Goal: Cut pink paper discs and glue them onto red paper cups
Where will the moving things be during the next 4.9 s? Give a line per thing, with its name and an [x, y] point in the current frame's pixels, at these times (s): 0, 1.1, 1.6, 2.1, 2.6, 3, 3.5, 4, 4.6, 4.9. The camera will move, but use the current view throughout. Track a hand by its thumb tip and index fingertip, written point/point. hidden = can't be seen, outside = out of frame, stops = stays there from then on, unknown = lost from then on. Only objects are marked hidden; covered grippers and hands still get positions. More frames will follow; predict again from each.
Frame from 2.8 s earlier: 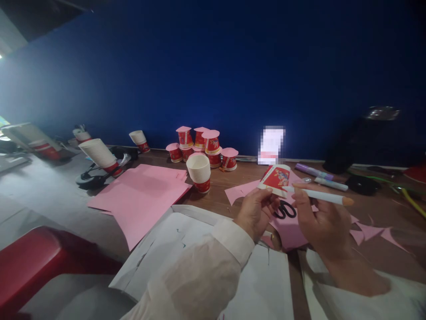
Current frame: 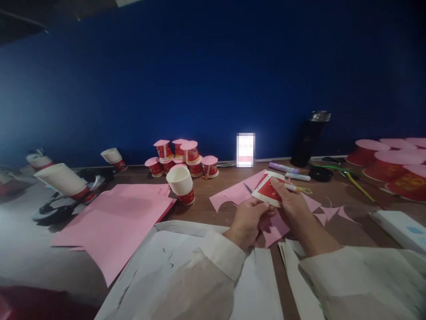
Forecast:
red and white cut paper cup: [269, 188] [252, 178] stops
white marker with orange end: [292, 188] [277, 192] stops
left hand: [277, 201]/[271, 204] [258, 189]/[256, 193] stops
right hand: [272, 178]/[272, 184] [263, 190]/[260, 188] [263, 190]/[260, 186] [261, 191]/[259, 189] [263, 190]/[259, 188] [263, 190]/[259, 188] [262, 190]/[259, 189] [264, 189]/[261, 186] stops

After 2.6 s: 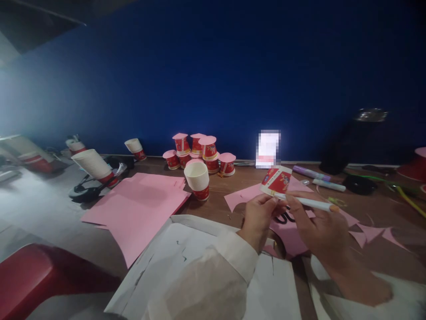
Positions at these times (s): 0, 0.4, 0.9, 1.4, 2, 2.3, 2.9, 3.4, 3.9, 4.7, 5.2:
white marker with orange end: [308, 203] [308, 201] [307, 202] [309, 202] [310, 201] [310, 201] [310, 200] [310, 200] [312, 200] [324, 201] [313, 200]
right hand: [290, 197]/[285, 194] [290, 197]/[286, 193] [289, 197]/[285, 195] [292, 196]/[288, 191] [294, 196]/[289, 191] [293, 196]/[290, 194] [293, 196]/[290, 194] [293, 196]/[290, 193] [294, 195]/[291, 192] [301, 194]/[297, 192] [293, 195]/[291, 193]

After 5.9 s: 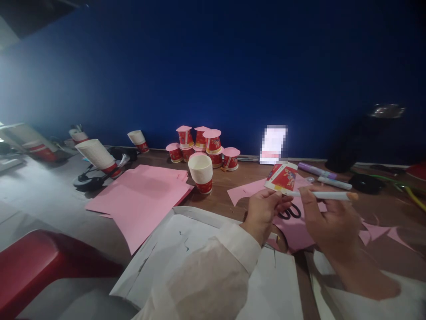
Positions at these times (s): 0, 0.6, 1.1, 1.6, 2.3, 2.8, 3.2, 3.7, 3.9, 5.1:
white marker with orange end: [323, 195] [321, 195] [327, 197] [319, 196] [318, 195] [319, 195] [316, 196] [324, 196] [337, 196] [317, 196]
left hand: [289, 189]/[284, 194] [289, 188]/[285, 194] [285, 188]/[285, 192] [282, 190]/[283, 191] [284, 190]/[285, 192] [286, 187]/[284, 193] [284, 186]/[284, 192] [284, 187]/[284, 192] [278, 190]/[280, 190] [285, 189]/[284, 193]
right hand: [304, 190]/[301, 190] [300, 190]/[300, 189] [303, 190]/[302, 189] [299, 191]/[300, 190] [297, 191]/[296, 189] [299, 191]/[298, 188] [296, 192]/[295, 188] [303, 190]/[301, 187] [314, 188]/[313, 185] [298, 190]/[296, 187]

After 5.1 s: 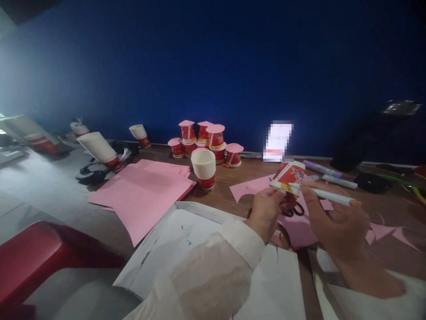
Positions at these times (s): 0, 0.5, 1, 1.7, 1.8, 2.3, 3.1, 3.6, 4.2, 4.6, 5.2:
white marker with orange end: [325, 194] [326, 195] [348, 195] [336, 194] [336, 193] [334, 194] [337, 193] stops
right hand: [304, 187]/[303, 184] [304, 187]/[302, 184] [319, 188]/[319, 184] [313, 186]/[314, 184] [313, 186]/[314, 183] [311, 186]/[311, 183] [314, 186]/[315, 183] [314, 186]/[316, 184] [317, 186]/[317, 183] [314, 186]/[313, 185] [314, 186]/[314, 186]

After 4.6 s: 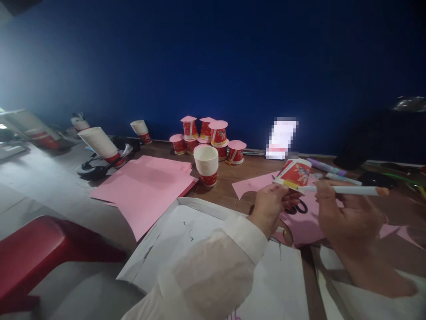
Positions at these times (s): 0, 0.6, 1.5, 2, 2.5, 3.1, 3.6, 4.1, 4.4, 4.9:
right hand: [320, 184]/[318, 183] [319, 184]/[319, 183] [323, 184]/[323, 182] [324, 184]/[322, 182] [323, 183]/[323, 179] [326, 183]/[326, 178] [326, 184]/[324, 181] [316, 184]/[313, 182] [321, 183]/[317, 183] [321, 183]/[317, 184]

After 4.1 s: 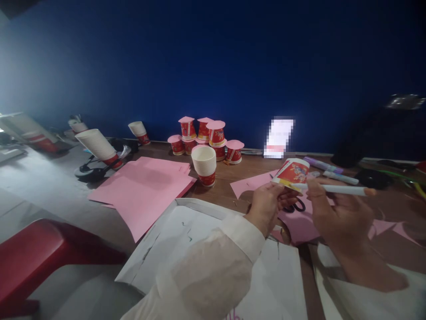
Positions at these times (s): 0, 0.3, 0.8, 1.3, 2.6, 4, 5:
white marker with orange end: [333, 188] [338, 188] [339, 187] [333, 188] [352, 189] [350, 188] [338, 187]
right hand: [312, 182]/[309, 180] [317, 181]/[314, 181] [316, 181]/[313, 182] [312, 182]/[311, 178] [323, 181]/[323, 178] [321, 180]/[320, 178] [316, 182]/[313, 181]

